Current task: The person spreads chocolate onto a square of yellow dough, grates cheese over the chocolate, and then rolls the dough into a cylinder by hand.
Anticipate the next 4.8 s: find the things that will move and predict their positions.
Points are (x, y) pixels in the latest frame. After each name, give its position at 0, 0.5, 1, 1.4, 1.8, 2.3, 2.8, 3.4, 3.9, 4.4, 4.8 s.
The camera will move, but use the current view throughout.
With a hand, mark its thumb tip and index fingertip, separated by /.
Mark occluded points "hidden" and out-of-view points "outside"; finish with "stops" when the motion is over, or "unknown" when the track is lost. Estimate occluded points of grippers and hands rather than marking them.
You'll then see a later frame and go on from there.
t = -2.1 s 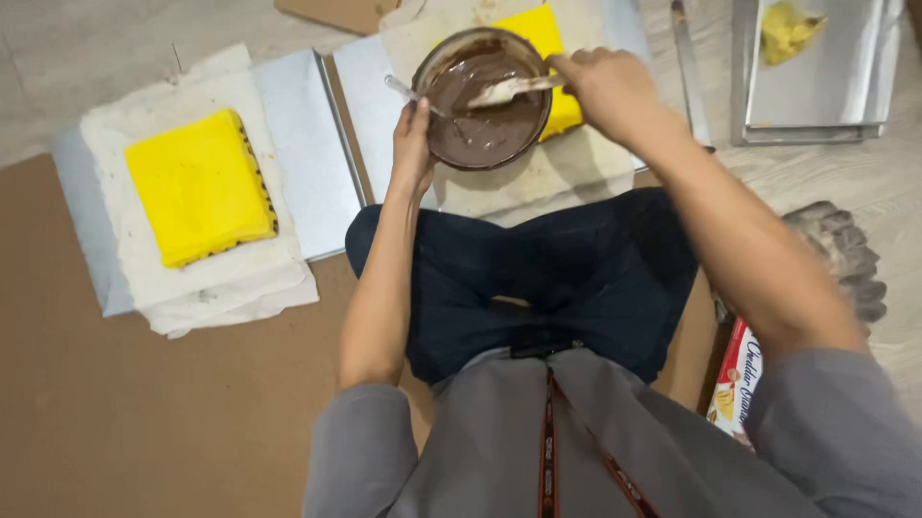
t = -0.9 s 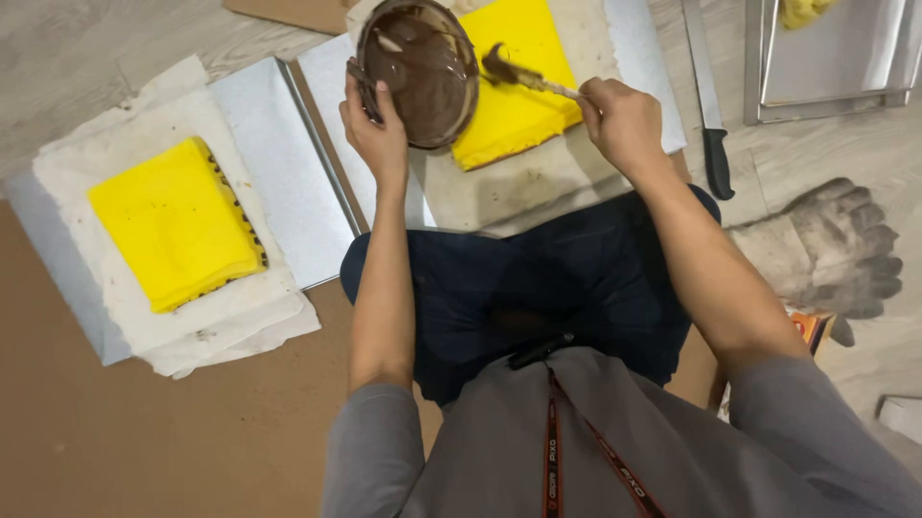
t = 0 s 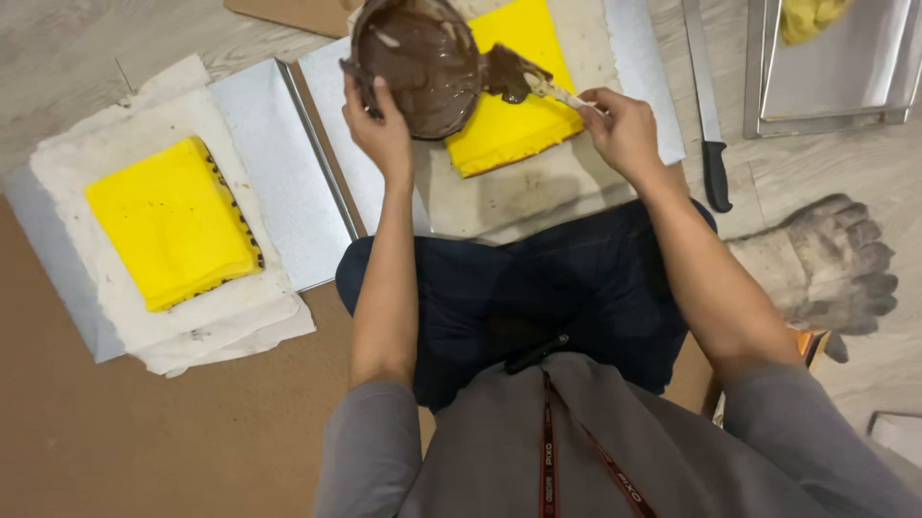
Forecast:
glass bowl of chocolate: (416, 66) (397, 82) (417, 80) (417, 77) (409, 67) (405, 70) (414, 77) (414, 84) (407, 79) stops
white spatula: (545, 86) (495, 127) (569, 67) (545, 61) (550, 34) (541, 28) (547, 107) (521, 76) (523, 124) (503, 138) (551, 73)
metal spoon: (357, 78) (335, 105) (355, 100) (355, 97) (346, 91) (343, 93) (350, 88) (346, 90) stops
left hand: (377, 82)/(347, 68) (356, 98)/(329, 98) (375, 93)/(351, 90) (375, 88)/(352, 82) (367, 87)/(352, 78) (364, 89)/(351, 80) (372, 89)/(360, 78) (367, 91)/(355, 80) (362, 88)/(351, 79) stops
right hand: (582, 109)/(580, 97) (527, 160)/(512, 139) (607, 95)/(593, 70) (588, 66)/(569, 57) (598, 47)/(578, 28) (580, 43)/(569, 24) (585, 108)/(562, 95) (577, 76)/(556, 72) (560, 117)/(547, 120) (539, 137)/(515, 128) (598, 77)/(575, 68)

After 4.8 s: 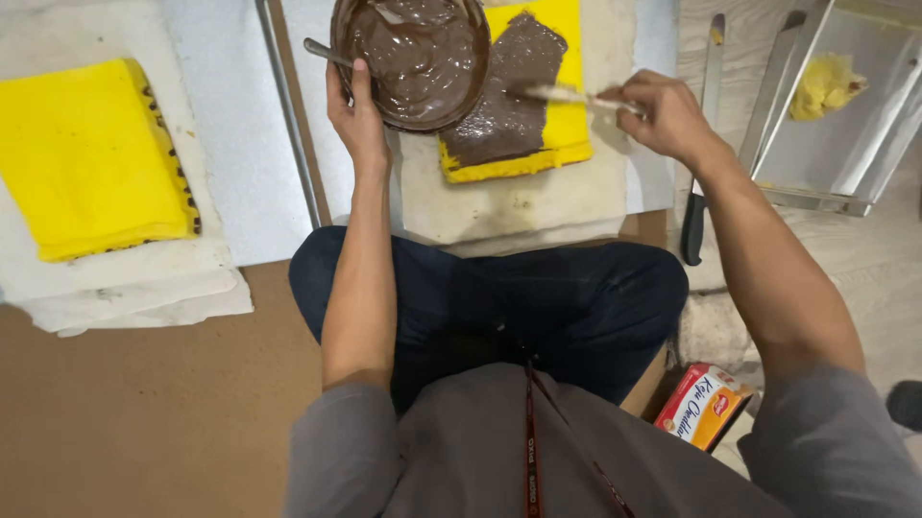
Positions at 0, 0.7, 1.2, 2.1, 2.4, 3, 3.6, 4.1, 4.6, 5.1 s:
glass bowl of chocolate: (411, 56) (446, 61) (460, 69) (422, 55) (422, 54) (416, 50) (399, 37) (398, 32) (383, 26) (394, 33)
white spatula: (571, 96) (547, 82) (522, 93) (582, 100) (602, 150) (609, 122) (587, 37) (573, 107) (530, 122) (576, 3)
metal spoon: (331, 56) (371, 55) (391, 56) (348, 52) (345, 49) (338, 47) (318, 53) (316, 50) (300, 49) (314, 49)
left hand: (357, 62)/(339, 43) (395, 65)/(375, 43) (411, 70)/(385, 52) (372, 60)/(351, 42) (372, 57)/(352, 38) (366, 53)/(341, 36) (355, 47)/(325, 33) (349, 46)/(319, 33) (330, 49)/(308, 38) (341, 50)/(318, 33)
right hand: (619, 115)/(597, 99) (605, 99)/(588, 84) (555, 111)/(542, 115) (623, 111)/(607, 93) (647, 160)/(627, 149) (642, 143)/(633, 120) (618, 64)/(608, 43) (610, 124)/(601, 112) (579, 124)/(555, 110) (610, 43)/(603, 15)

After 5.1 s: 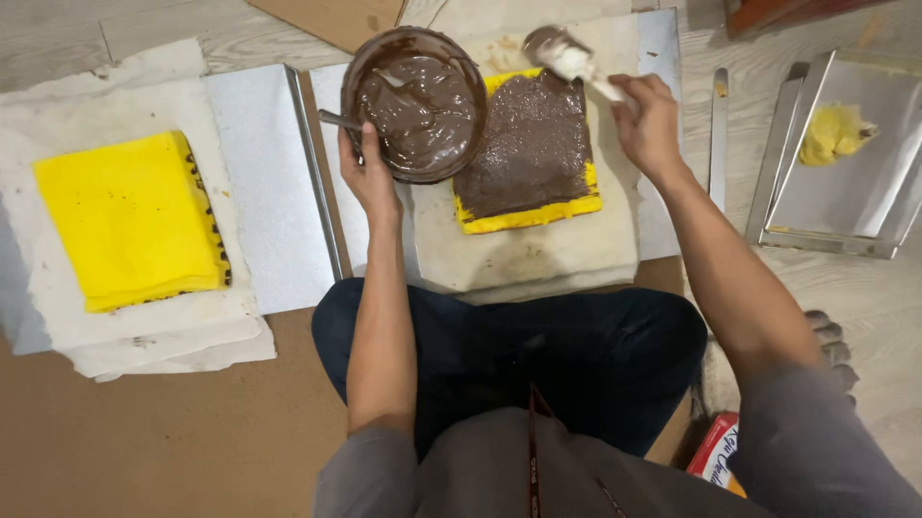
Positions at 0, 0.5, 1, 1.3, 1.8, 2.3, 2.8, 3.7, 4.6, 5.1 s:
glass bowl of chocolate: (415, 105) (453, 118) (407, 106) (393, 96) (395, 97) (383, 92) (385, 95) (377, 95) (387, 97) (402, 103)
white spatula: (583, 69) (523, 142) (565, 119) (501, 164) (506, 123) (513, 165) (503, 208) (494, 124) (577, 109) (654, 176)
metal spoon: (343, 122) (388, 120) (338, 126) (319, 127) (320, 128) (311, 128) (311, 128) (305, 132) (313, 131) (328, 125)
left hand: (367, 123)/(347, 107) (409, 125)/(383, 108) (363, 119)/(336, 118) (347, 112)/(320, 111) (347, 115)/(321, 111) (335, 109)/(307, 113) (336, 110)/(309, 113) (329, 116)/(299, 116) (340, 113)/(312, 113) (357, 125)/(334, 109)
right hand: (618, 104)/(610, 79) (559, 156)/(547, 152) (607, 155)/(597, 140) (542, 190)/(527, 178) (521, 201)/(515, 157) (547, 218)/(540, 188) (546, 233)/(525, 208) (520, 146)/(511, 130) (601, 134)/(593, 111) (698, 196)/(686, 173)

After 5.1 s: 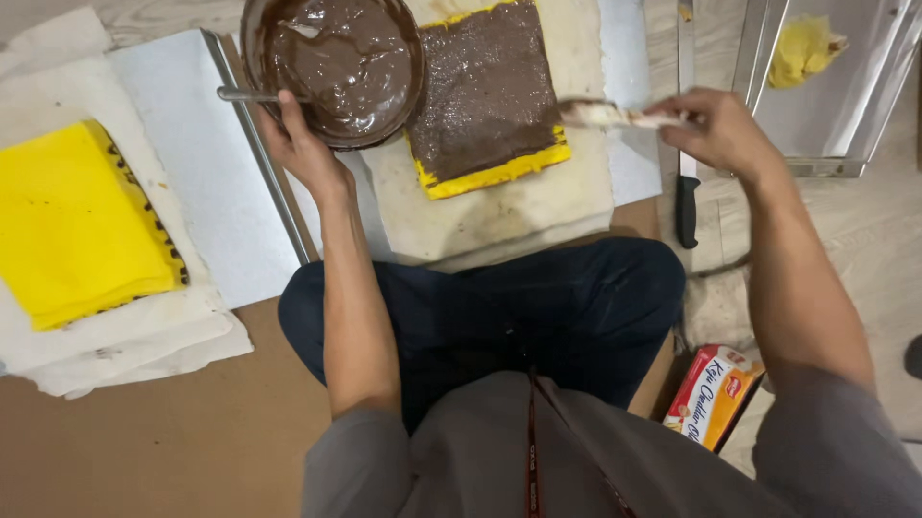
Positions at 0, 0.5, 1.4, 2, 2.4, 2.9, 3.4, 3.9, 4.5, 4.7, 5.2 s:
glass bowl of chocolate: (333, 62) (346, 77) (383, 72) (351, 75) (346, 77) (345, 78) (356, 69) (416, 72) (373, 66) (370, 62) (327, 59)
white spatula: (617, 117) (549, 124) (494, 98) (511, 124) (485, 192) (500, 192) (620, 151) (468, 96) (600, 155) (599, 123) (529, 111)
metal spoon: (252, 96) (259, 91) (300, 77) (273, 92) (264, 87) (260, 89) (275, 86) (340, 75) (287, 82) (286, 82) (245, 99)
left hand: (284, 93)/(257, 77) (295, 92)/(268, 79) (326, 85)/(307, 64) (297, 94)/(279, 81) (291, 90)/(268, 81) (289, 89)/(263, 79) (306, 88)/(287, 70) (364, 83)/(350, 60) (318, 84)/(303, 65) (318, 82)/(300, 64) (275, 78)/(244, 85)
right hand: (664, 133)/(649, 110) (592, 137)/(575, 119) (547, 124)/(536, 110) (566, 138)/(545, 125) (524, 197)/(509, 187) (543, 198)/(516, 183) (660, 175)/(650, 147) (511, 122)/(500, 108) (643, 175)/(625, 154) (646, 147)/(630, 122) (556, 160)/(550, 136)

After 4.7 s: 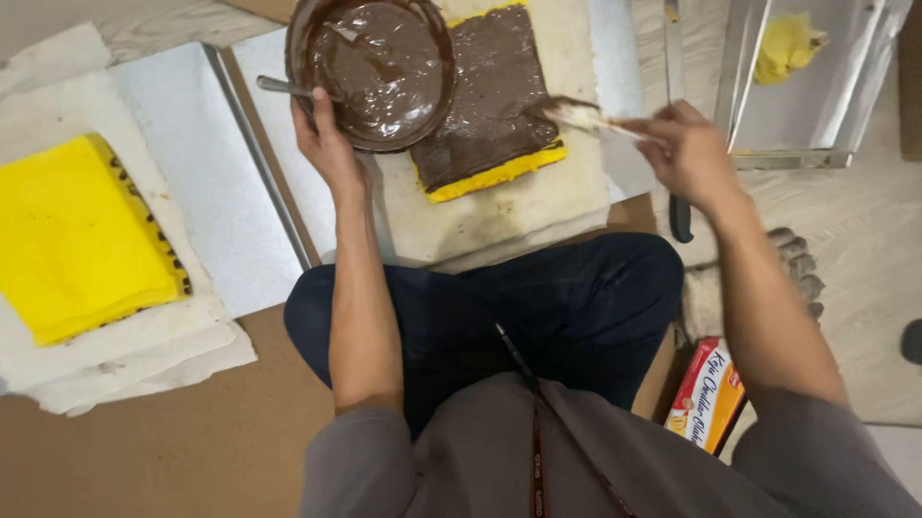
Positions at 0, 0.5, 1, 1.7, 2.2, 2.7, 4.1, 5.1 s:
glass bowl of chocolate: (370, 68) (328, 66) (307, 56) (313, 59) (314, 57) (333, 61) (702, 72) (710, 75)
white spatula: (594, 121) (524, 112) (464, 89) (502, 65) (546, 87) (607, 124) (735, 110) (755, 112)
metal spoon: (288, 89) (249, 106) (231, 112) (235, 111) (235, 108) (252, 105) (653, 58) (682, 51)
crumpled yellow cloth: (787, 48) (787, 48) (787, 48) (787, 48) (787, 48) (787, 48) (783, 61) (798, 248)
left hand: (320, 88)/(301, 72) (279, 85)/(247, 93) (262, 85)/(230, 89) (262, 88)/(230, 94) (266, 86)/(231, 91) (277, 88)/(249, 90) (677, 66)/(640, 54) (745, 102)/(681, 79)
right hand: (640, 143)/(624, 119) (553, 159)/(546, 136) (491, 122)/(464, 105) (526, 120)/(522, 126) (583, 125)/(563, 107) (655, 161)/(633, 142) (781, 99)/(787, 68) (813, 254)/(801, 262)

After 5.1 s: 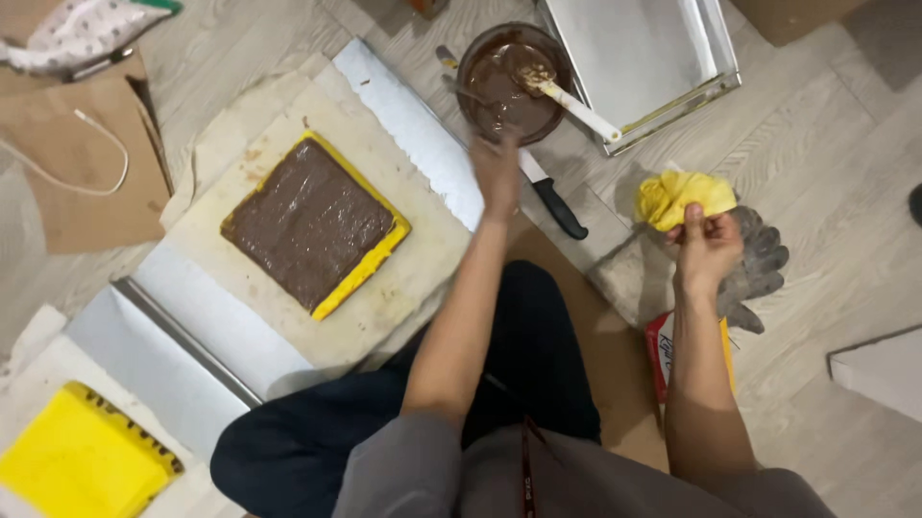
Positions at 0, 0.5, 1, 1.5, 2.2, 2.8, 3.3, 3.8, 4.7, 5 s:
crumpled yellow cloth: (684, 199) (697, 218) (675, 239) (649, 246) (614, 251) (665, 209) (675, 170) hidden hidden hidden
red and yellow cheddar cheese box: (677, 367) (677, 367) (677, 367) (677, 367) (677, 367) (677, 367) (677, 367) (677, 367) (678, 343) (662, 322)
left hand: (526, 113)/(479, 114) (676, 239)/(686, 228) (673, 255)/(652, 248) (634, 234)/(639, 224) (612, 231)/(616, 226) (635, 218)/(663, 203) (653, 246)/(664, 226) (641, 306)/(637, 274) (695, 386)/(728, 387) (690, 376)/(708, 380)
right hand: (696, 201)/(695, 211) (692, 250)/(684, 232) (669, 248)/(680, 257) (631, 266)/(640, 259) (639, 254)/(638, 262) (683, 219)/(699, 203) (713, 167)/(710, 175) (803, 326)/(844, 295) (783, 366)/(766, 364) (752, 332)/(748, 352)

